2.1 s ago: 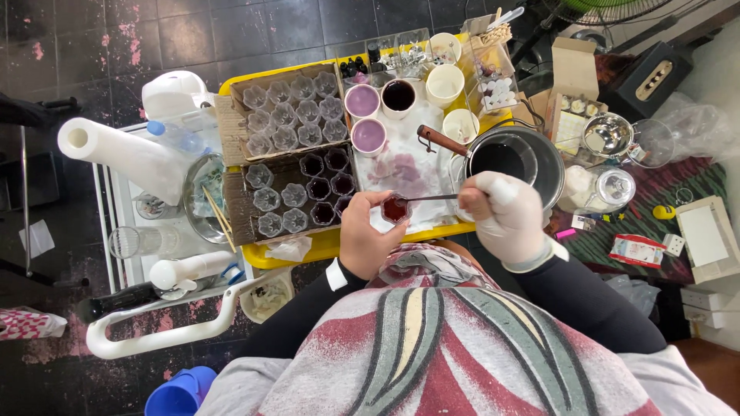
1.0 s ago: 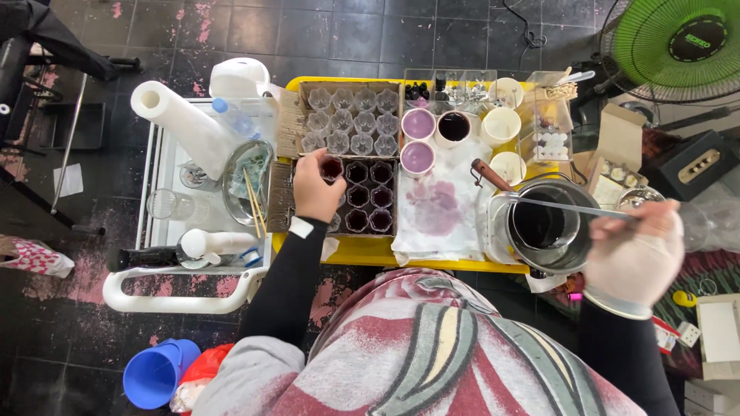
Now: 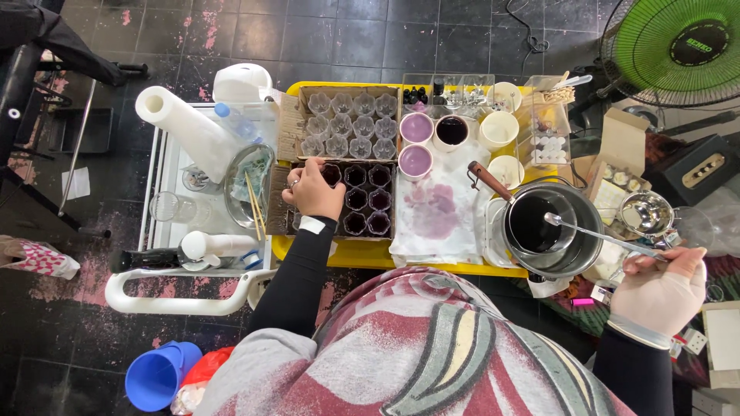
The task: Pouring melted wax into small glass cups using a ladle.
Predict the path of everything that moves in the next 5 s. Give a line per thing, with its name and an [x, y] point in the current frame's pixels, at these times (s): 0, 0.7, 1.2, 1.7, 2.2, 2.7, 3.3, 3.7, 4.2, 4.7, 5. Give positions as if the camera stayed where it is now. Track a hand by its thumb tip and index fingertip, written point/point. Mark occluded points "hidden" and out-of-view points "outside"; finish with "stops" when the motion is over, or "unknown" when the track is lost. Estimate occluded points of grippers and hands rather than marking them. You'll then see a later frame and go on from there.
small glass cup full of dark wax: [330, 174] [346, 176] stops
small clear glass cup: hidden hidden [339, 208] [396, 227] [543, 259] [552, 258] [538, 250] [534, 247] [531, 246] [530, 245] [530, 240]
long thin metal spoon: [607, 238] [608, 241] [598, 231] [623, 236] [622, 229] [603, 217] [597, 224] [600, 241] [592, 226] [604, 200] [587, 213]
left hand: [341, 185]/[324, 166] [351, 209]/[332, 189] [349, 221]/[330, 204] [407, 236]/[386, 213] [544, 273]/[527, 238] [548, 267]/[537, 235] [538, 262]/[523, 229] [535, 261]/[521, 228] [534, 258]/[517, 225] [530, 260]/[516, 225] [527, 255]/[519, 220]
right hand: [703, 259]/[664, 268] [705, 262]/[666, 271] [701, 249]/[662, 261] [738, 252]/[694, 261] [676, 231]/[661, 232] [655, 211]/[636, 218] [603, 228]/[603, 223] [610, 245]/[607, 241] [611, 234]/[606, 229] [651, 203]/[637, 197] [628, 205]/[610, 203]

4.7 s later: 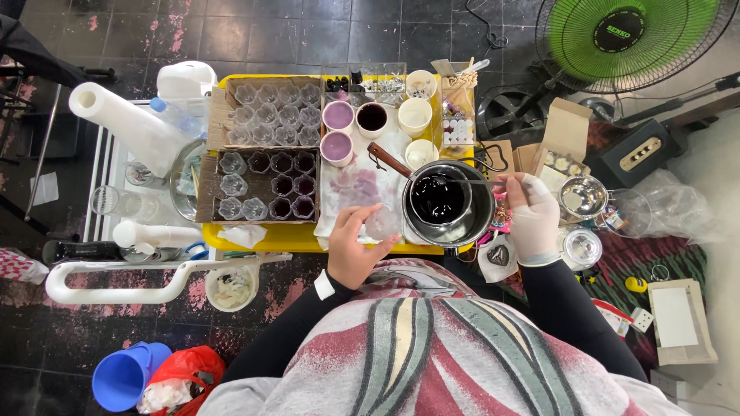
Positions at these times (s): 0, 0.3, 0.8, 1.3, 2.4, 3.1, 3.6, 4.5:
small clear glass cup: [383, 223] [384, 218] [394, 198] [405, 189] [411, 191] [401, 194] [408, 193] [411, 196]
long thin metal spoon: [474, 181] [464, 195] [467, 183] [468, 181] [459, 183] [470, 180] [463, 179] [464, 178]
left hand: [395, 239]/[377, 205] [394, 234]/[381, 201] [399, 211]/[395, 176] [414, 204]/[403, 171] [418, 205]/[412, 174] [407, 206]/[402, 177] [414, 207]/[407, 177] [415, 213]/[410, 180]
right hand: [511, 181]/[502, 177] [496, 185]/[484, 184] [515, 173]/[503, 172] [521, 180]/[510, 179] [500, 179]/[490, 178] [508, 165]/[496, 167] [506, 168]/[496, 170] [503, 161]/[492, 162]

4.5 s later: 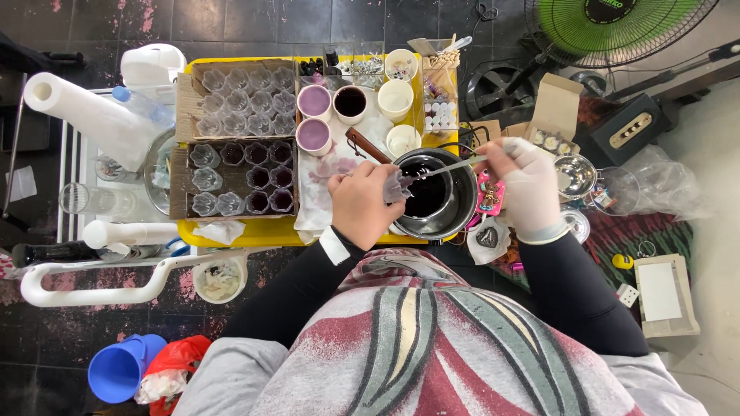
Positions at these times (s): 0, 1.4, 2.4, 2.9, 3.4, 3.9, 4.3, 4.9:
small clear glass cup: [397, 187] [399, 191] [404, 193] [396, 191] [390, 192] [414, 192] [421, 200] [409, 202]
long thin metal spoon: [451, 168] [448, 172] [455, 172] [463, 161] [457, 175] [462, 173] [456, 214] [447, 222]
left hand: [402, 205]/[395, 171] [406, 208]/[398, 174] [409, 210]/[405, 177] [401, 210]/[395, 176] [392, 211]/[386, 178] [419, 209]/[411, 179] [425, 216]/[418, 183] [416, 218]/[407, 187]
right hand: [491, 148]/[480, 150] [493, 160]/[484, 160] [507, 147]/[494, 153] [505, 150]/[500, 149] [490, 151]/[479, 158] [515, 153]/[504, 157] [494, 243]/[474, 232] [489, 248]/[469, 241]

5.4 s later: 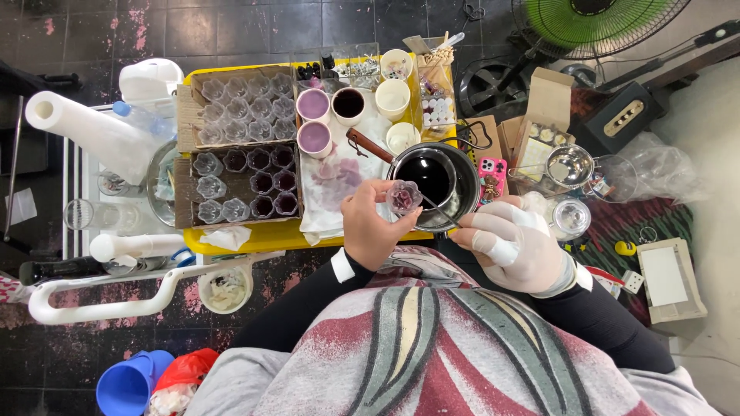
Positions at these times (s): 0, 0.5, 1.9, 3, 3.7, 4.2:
small clear glass cup: [404, 198] [406, 198] [388, 191] [376, 194] [375, 196] [382, 199]
long thin metal spoon: [439, 211] [432, 220] [408, 216] [405, 209] [403, 213] [416, 213]
left hand: [417, 212]/[394, 187] [418, 214]/[398, 189] [407, 203]/[374, 178] [395, 211]/[366, 180] [394, 215]/[367, 185] [402, 214]/[371, 187]
right hand: [472, 243]/[458, 235] [460, 261]/[440, 243] [427, 251]/[410, 236] [422, 246]/[418, 235] [417, 252]/[416, 244] [436, 244]/[432, 236]

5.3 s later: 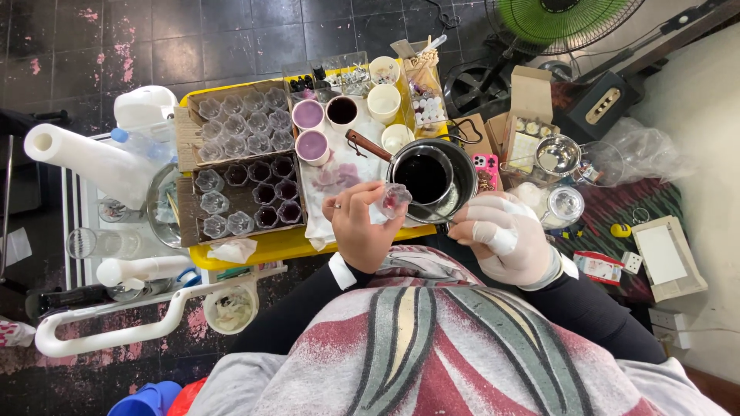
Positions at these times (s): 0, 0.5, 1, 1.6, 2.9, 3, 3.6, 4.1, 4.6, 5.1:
small clear glass cup: [393, 201] [394, 204] [393, 202] [392, 205] [379, 203] stops
long thin metal spoon: [434, 214] [432, 227] [433, 226] [435, 227] [416, 222] [415, 226] [402, 223] [403, 215] [403, 214] [396, 214]
left hand: [403, 204]/[381, 194] [404, 205]/[380, 196] [403, 205]/[379, 195] [403, 208]/[376, 197] [390, 209]/[365, 196] stops
right hand: [459, 236]/[456, 229] [468, 254]/[458, 248] [467, 244]/[460, 242] [463, 241]/[459, 239] [444, 244]/[439, 237] [439, 251]/[438, 245] [422, 243]/[424, 241] [422, 229]/[431, 226] [426, 225]/[432, 224] [416, 230]/[425, 227]

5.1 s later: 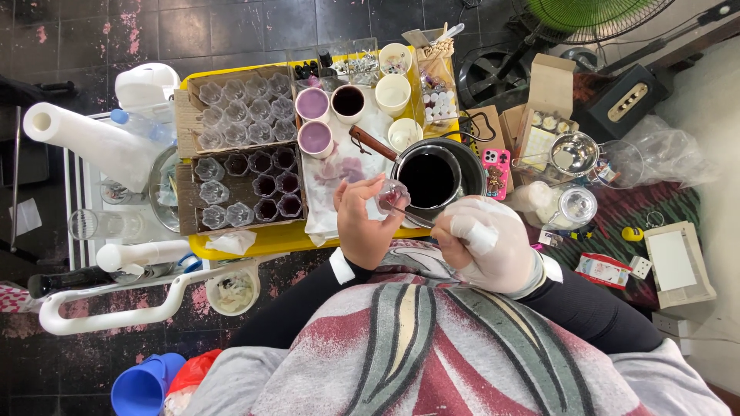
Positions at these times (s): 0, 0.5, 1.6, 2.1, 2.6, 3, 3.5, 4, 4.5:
small clear glass cup: [392, 196] [391, 197] [386, 198] [385, 199] [392, 201] [407, 211] stops
long thin metal spoon: [415, 216] [421, 207] [409, 235] [410, 226] [431, 213] [450, 188] [451, 189] [457, 197] [455, 184]
left hand: [404, 202]/[378, 188] [401, 203]/[377, 188] [397, 204]/[372, 187] [398, 204]/[372, 188] [405, 224]/[394, 183] [395, 227]/[407, 195] stops
right hand: [435, 233]/[445, 232] [445, 217]/[451, 219] [428, 284]/[428, 266] [450, 274]/[432, 254] [465, 235]/[469, 221] [507, 186]/[493, 188] [512, 178]/[494, 182] [517, 189]/[501, 190] [533, 169]/[512, 167]

